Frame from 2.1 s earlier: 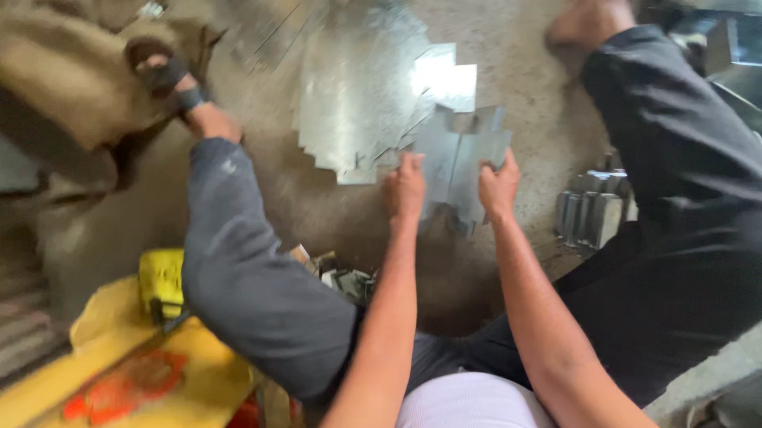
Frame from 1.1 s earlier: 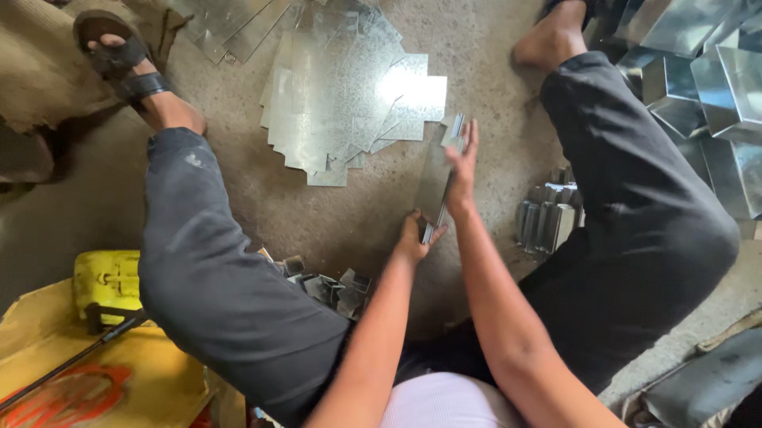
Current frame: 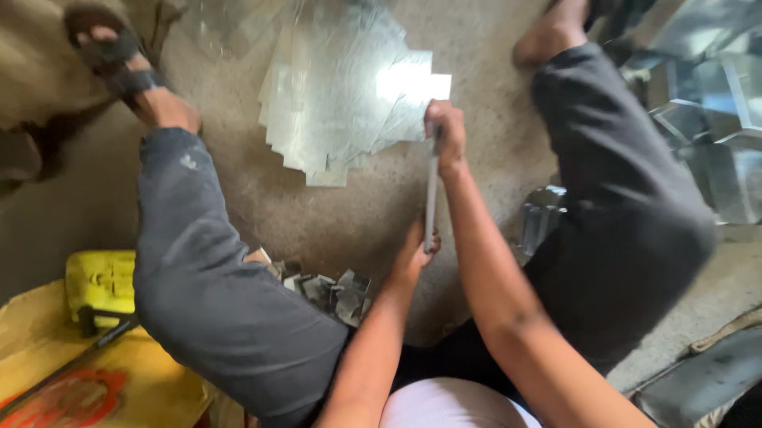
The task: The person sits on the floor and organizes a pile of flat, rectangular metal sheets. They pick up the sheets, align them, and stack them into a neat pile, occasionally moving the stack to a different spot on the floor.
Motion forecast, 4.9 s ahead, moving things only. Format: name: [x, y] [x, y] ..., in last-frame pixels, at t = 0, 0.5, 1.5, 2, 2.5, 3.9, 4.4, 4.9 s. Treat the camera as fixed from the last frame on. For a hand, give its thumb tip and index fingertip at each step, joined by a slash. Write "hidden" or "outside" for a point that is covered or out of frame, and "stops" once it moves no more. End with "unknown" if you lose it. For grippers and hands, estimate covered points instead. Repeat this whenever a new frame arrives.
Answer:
bundle of notched metal sheets: [430, 190] outside [671, 327] [684, 306] [662, 285] [717, 252] stops
left hand: [420, 206]/[433, 216] [649, 172]/[598, 143] [729, 296]/[741, 270] [744, 262]/outside [697, 232]/[689, 209] [359, 157]/[352, 146] [373, 99]/[336, 74] [353, 91]/[308, 75]
right hand: [438, 108]/[433, 129] outside [652, 385]/[649, 397] [665, 363]/[646, 371] [616, 333]/[718, 323] [483, 228]/[557, 165] [425, 156]/[445, 136] [423, 144]/[443, 121]

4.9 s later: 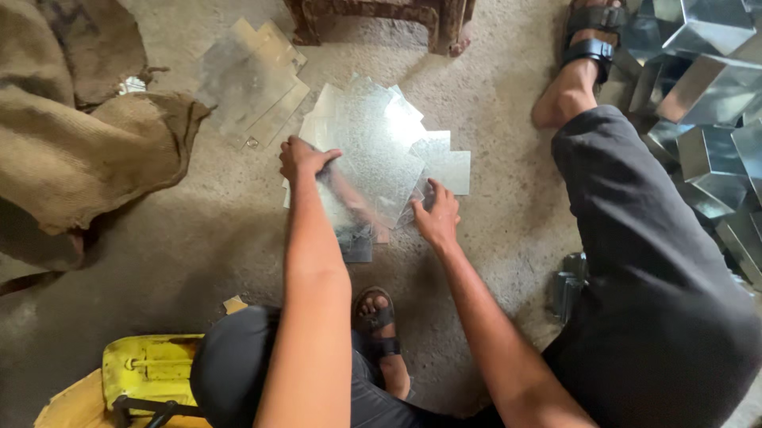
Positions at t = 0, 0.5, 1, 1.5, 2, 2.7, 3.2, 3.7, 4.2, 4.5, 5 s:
bundle of notched metal sheets: [357, 166] [351, 171] [410, 182] [440, 200] [429, 196] [427, 194] [419, 189] [433, 196] [418, 210] [429, 234] [431, 210]
left hand: [340, 154]/[294, 140] [313, 158]/[282, 154] [361, 167]/[319, 147] [392, 191]/[360, 177] [381, 209]/[362, 202] [403, 212]/[376, 202] [393, 216]/[384, 195] [426, 216]/[419, 204] [427, 229]/[404, 208] [426, 223]/[389, 204] [429, 225]/[400, 198]
right hand: [413, 203]/[430, 180] [419, 198]/[440, 178] [407, 187]/[434, 169] [507, 198]/[504, 193] [467, 196]/[487, 192] [466, 196]/[486, 193] [435, 196]/[450, 199] [440, 219]/[456, 215] [447, 238]/[455, 234] [479, 227]/[471, 251] [479, 251]/[485, 278]

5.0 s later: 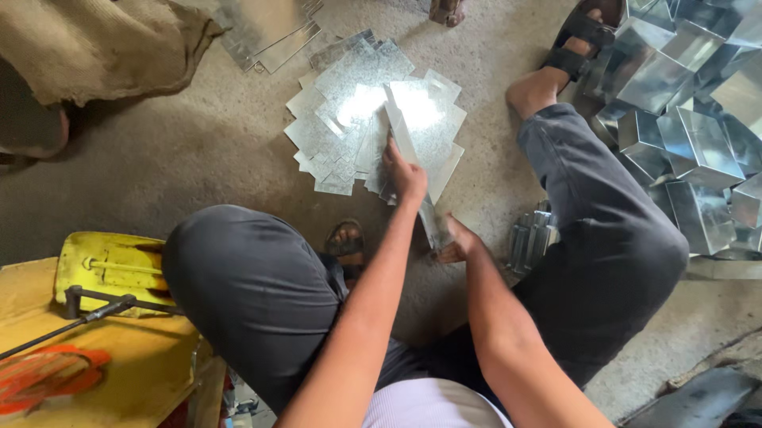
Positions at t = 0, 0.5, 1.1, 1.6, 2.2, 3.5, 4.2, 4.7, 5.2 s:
bundle of notched metal sheets: [411, 160] [408, 153] [399, 154] [355, 179] [359, 172] [373, 176] [368, 177] [375, 174] [380, 176]
left hand: [409, 167]/[388, 137] [418, 161]/[394, 136] [399, 164]/[387, 156] [355, 197]/[334, 179] [364, 186]/[348, 171] [366, 189]/[350, 171] [383, 169]/[344, 135] [381, 155]/[355, 131] [376, 153]/[372, 138]
right hand: [447, 209]/[447, 239] [449, 175]/[436, 189] [417, 165]/[403, 167] [450, 170]/[465, 171] [439, 157]/[456, 158] [389, 178]/[400, 173] [418, 197]/[411, 229] [414, 193]/[396, 234] [387, 189]/[393, 165]

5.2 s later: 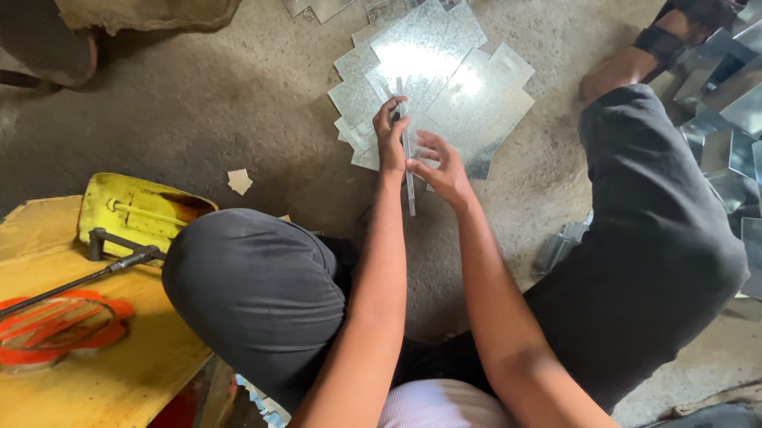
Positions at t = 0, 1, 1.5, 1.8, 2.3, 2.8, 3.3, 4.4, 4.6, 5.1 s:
left hand: [406, 119]/[403, 101] [407, 113]/[395, 97] [409, 111]/[394, 95] [395, 117]/[395, 93] [398, 118]/[392, 95] [396, 120]/[389, 97] [397, 122]/[393, 99] [385, 121]/[382, 99] stops
right hand: [412, 161]/[422, 135] [410, 158]/[425, 126] [401, 156]/[422, 118] [399, 148]/[434, 103] [399, 146]/[421, 111] [404, 144]/[422, 112] [397, 151]/[426, 111] [396, 151]/[425, 110] stops

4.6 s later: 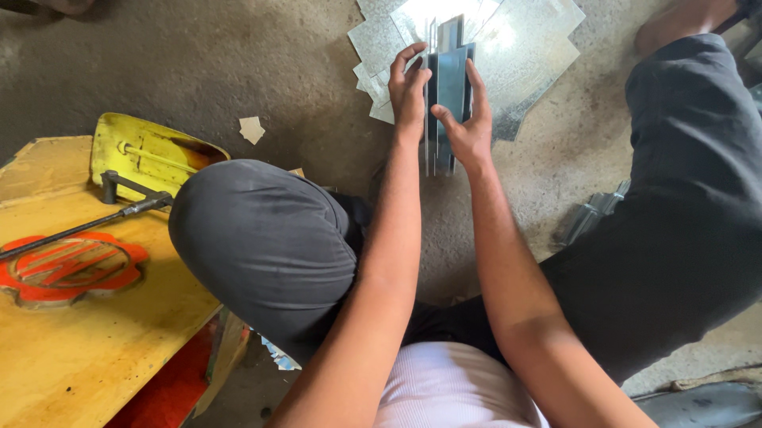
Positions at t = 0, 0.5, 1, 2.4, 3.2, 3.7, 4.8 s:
bundle of notched metal sheets: [435, 97] [434, 100] [437, 101] [429, 95] [433, 111] [437, 113] outside
few notched metal sheets: [452, 95] [452, 95] [457, 96] [510, 36] [542, 101] stops
left hand: [425, 75]/[423, 48] [427, 76]/[421, 52] [429, 76]/[423, 53] [431, 87]/[424, 55] [439, 93]/[404, 76] [435, 106]/[425, 98] outside
right hand: [430, 110]/[471, 63] [426, 112]/[470, 65] [436, 112]/[483, 64] [536, 46]/[557, 34] [467, 132]/[460, 152] [449, 161]/[433, 178] outside

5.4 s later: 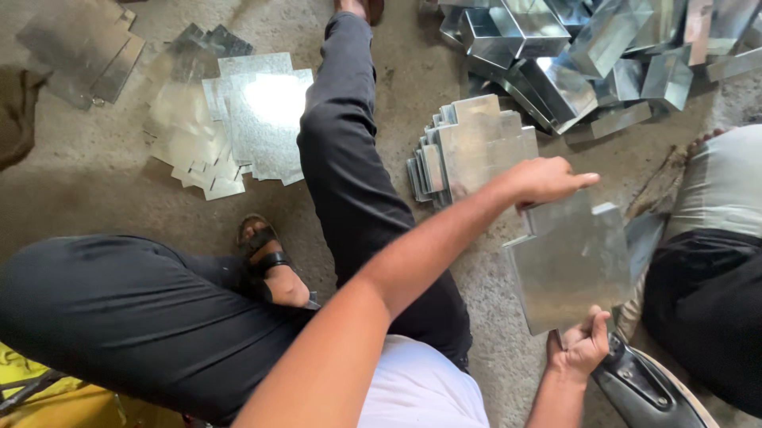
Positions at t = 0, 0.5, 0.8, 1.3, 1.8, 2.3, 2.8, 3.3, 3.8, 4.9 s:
bundle of notched metal sheets: [569, 264] [515, 236] [517, 223] [513, 218] [511, 219] [527, 221] [516, 255] [513, 265] [522, 286] [505, 223]
left hand: [595, 174]/[563, 190] [508, 187]/[498, 175] [518, 187]/[515, 183] [526, 196]/[525, 186] [525, 190]/[522, 181] [523, 178]/[516, 165] [519, 216]/[522, 214] [511, 233]/[513, 228] [523, 254]/[525, 242] [502, 169]/[500, 162]
right hand: [607, 315]/[595, 309] [550, 263]/[543, 263] [533, 256]/[522, 253] [523, 249]/[509, 242] [532, 258]/[518, 251] [548, 263]/[539, 263] [523, 292]/[502, 288] [525, 297]/[507, 292] [534, 303]/[520, 298] [525, 258]/[518, 256]

